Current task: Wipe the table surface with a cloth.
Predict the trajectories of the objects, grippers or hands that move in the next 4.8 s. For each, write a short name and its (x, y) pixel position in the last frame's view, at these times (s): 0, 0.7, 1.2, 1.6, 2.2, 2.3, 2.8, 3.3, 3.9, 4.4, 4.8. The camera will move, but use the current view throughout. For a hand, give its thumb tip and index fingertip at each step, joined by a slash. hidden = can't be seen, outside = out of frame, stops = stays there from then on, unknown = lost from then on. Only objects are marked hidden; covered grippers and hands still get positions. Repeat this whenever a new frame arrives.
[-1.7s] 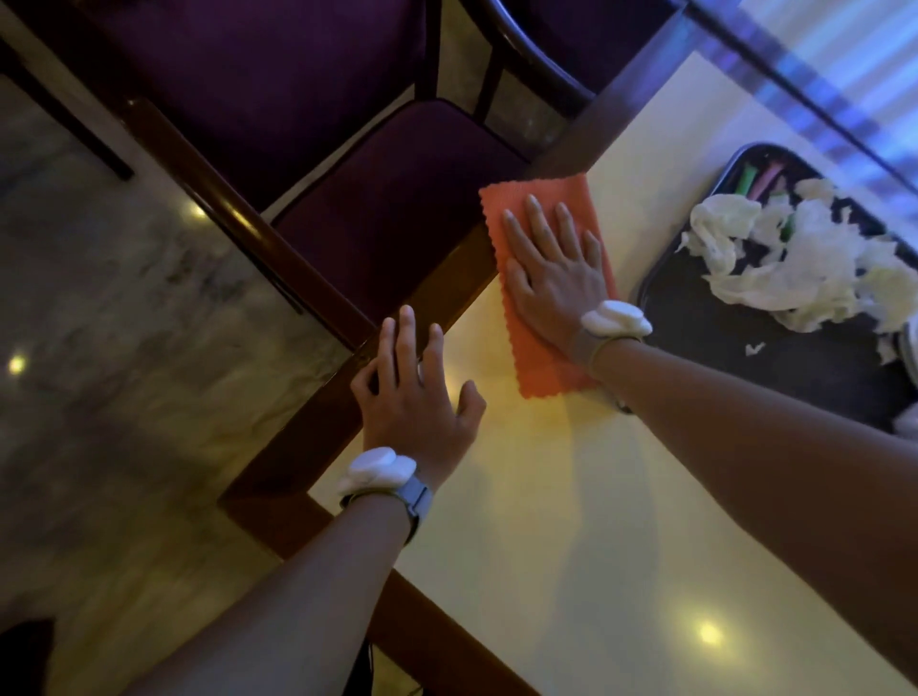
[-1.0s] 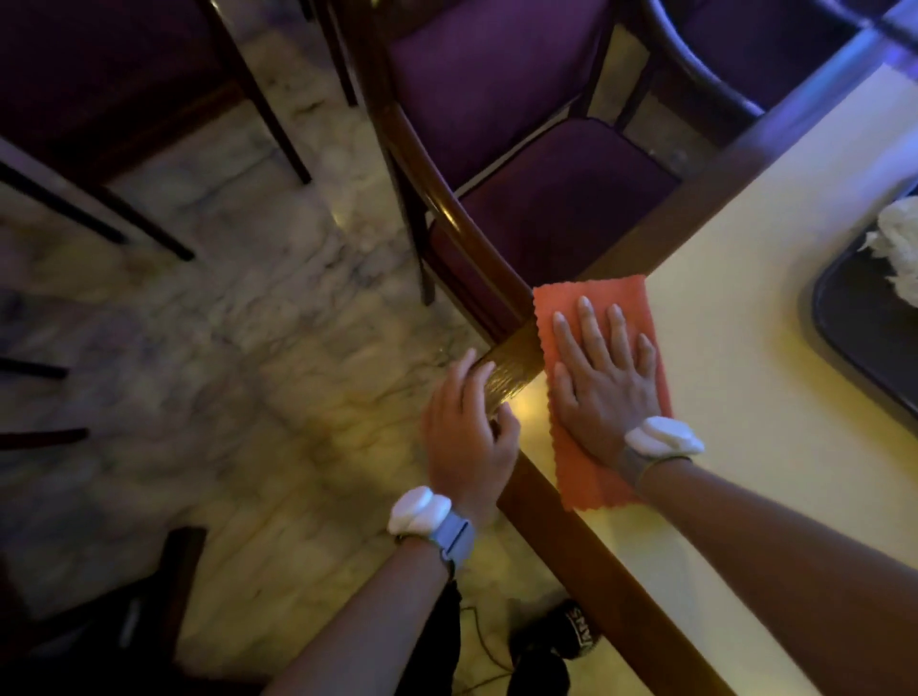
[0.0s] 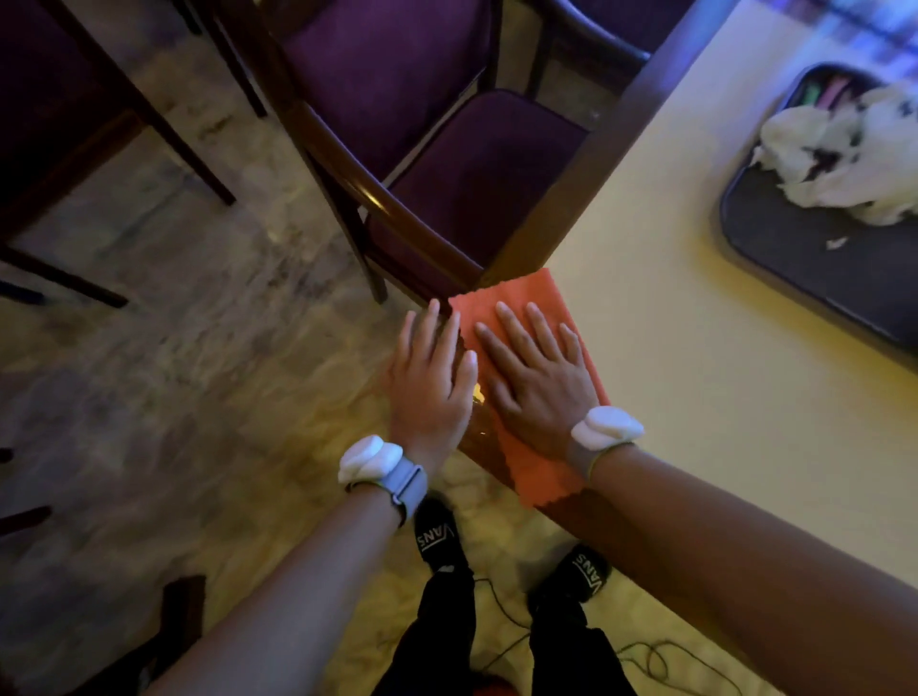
orange cloth: (531, 385) (685, 326) (653, 458) (733, 551) outside (899, 506) (816, 443) outside outside outside outside
left hand: (470, 352)/(454, 309) (565, 333)/(543, 298) (564, 340)/(541, 300) (621, 394)/(620, 345) (739, 385)/(723, 345) (734, 384)/(720, 347) (735, 385)/(723, 346) (743, 393)/(722, 353) (770, 466)/(761, 400) (887, 609)/(901, 563) (793, 646)/(825, 586)
right hand: (490, 377)/(484, 328) (651, 290)/(670, 249) (621, 422)/(659, 382) (689, 527)/(716, 474) (899, 506)/outside (872, 465)/(917, 434) (784, 420)/(799, 369) (899, 558)/outside (878, 547)/outside (914, 626)/outside outside

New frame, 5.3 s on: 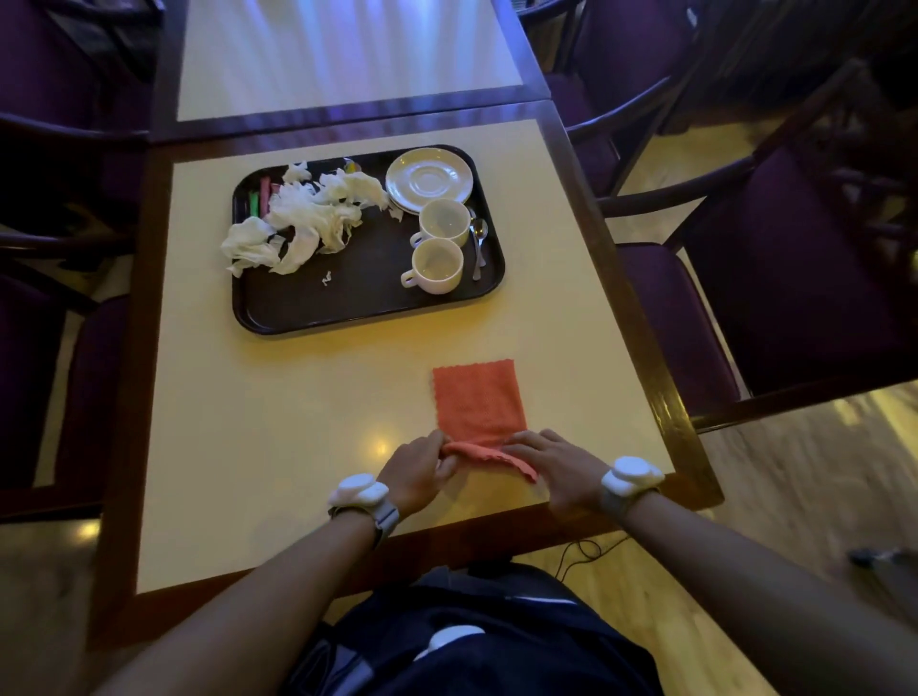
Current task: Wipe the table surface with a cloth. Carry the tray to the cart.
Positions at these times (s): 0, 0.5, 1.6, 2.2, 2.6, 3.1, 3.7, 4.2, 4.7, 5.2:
orange cloth: (483, 423) (476, 410) (476, 410) (479, 414) (475, 421) (425, 413) (304, 275) (340, 453) stops
black serving tray with dishes and napkins: (366, 238) (366, 238) (366, 238) (366, 238) (366, 238) (366, 238) (366, 238) (363, 230) (366, 245) (381, 318)
left hand: (460, 452)/(448, 450) (459, 433)/(446, 428) (440, 410)/(427, 415) (475, 430)/(429, 425) (469, 438)/(429, 422) (410, 410)/(395, 414) (289, 279)/(281, 273) (332, 324)/(325, 292) (349, 371)/(349, 342) (366, 468)/(367, 434)
right hand: (544, 496)/(503, 444) (511, 413)/(505, 415) (513, 391)/(515, 393) (521, 399)/(520, 389) (510, 401)/(522, 406) (448, 389)/(454, 397) (340, 269)/(341, 261) (380, 322)/(382, 306) (400, 340)/(398, 317) (421, 436)/(416, 406)

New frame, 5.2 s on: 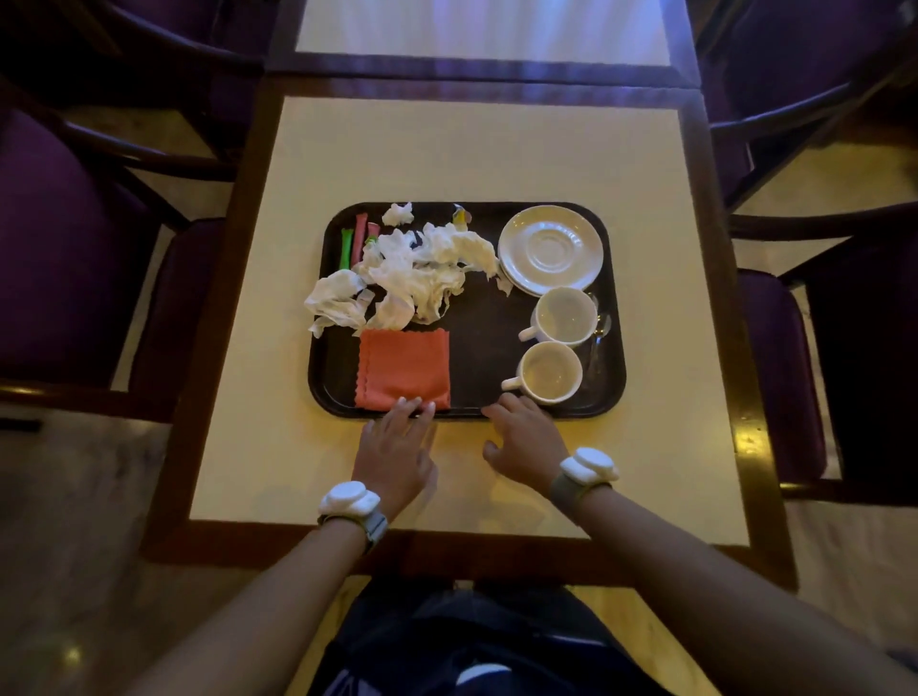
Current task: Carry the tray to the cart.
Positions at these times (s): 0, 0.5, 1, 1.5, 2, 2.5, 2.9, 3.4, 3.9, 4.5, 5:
black serving tray with dishes and napkins: (466, 307) (463, 373) (458, 367) (463, 370) (463, 366) (463, 366) (466, 367) (467, 371) (519, 417) (666, 506) (796, 676)
left hand: (422, 460)/(426, 422) (426, 490)/(425, 482) (389, 419)/(397, 418) (304, 349)/(300, 354) (332, 336)/(308, 351) (319, 332)/(310, 356) (320, 335)/(314, 358) (318, 329)/(314, 356) (356, 333)/(359, 359) (519, 330)/(514, 344) (723, 382)/(697, 384)
right hand: (484, 442)/(484, 408) (481, 500)/(485, 489) (540, 391)/(534, 403) (626, 349)/(619, 364) (607, 346)/(620, 374) (607, 336)/(617, 371) (614, 348)/(624, 389) (613, 350)/(614, 375) (686, 393)/(697, 424) (900, 572)/(876, 610) outside

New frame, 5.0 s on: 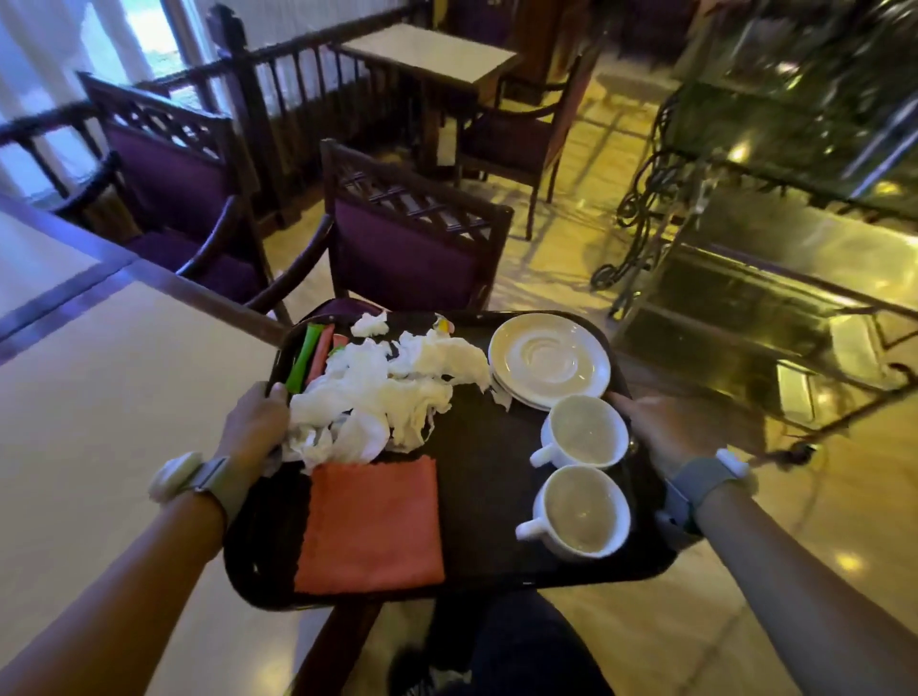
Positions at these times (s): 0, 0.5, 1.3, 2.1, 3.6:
black serving tray with dishes and napkins: (452, 451) (618, 403) (848, 329) (871, 250) (831, 248)
left hand: (277, 382)/(280, 396) (483, 295)/(481, 311) (733, 236)/(724, 251) (789, 185)/(775, 196) (753, 211)/(752, 219)
right hand: (601, 393)/(613, 426) (792, 415)/(794, 433) outside outside (897, 264)/(904, 281)

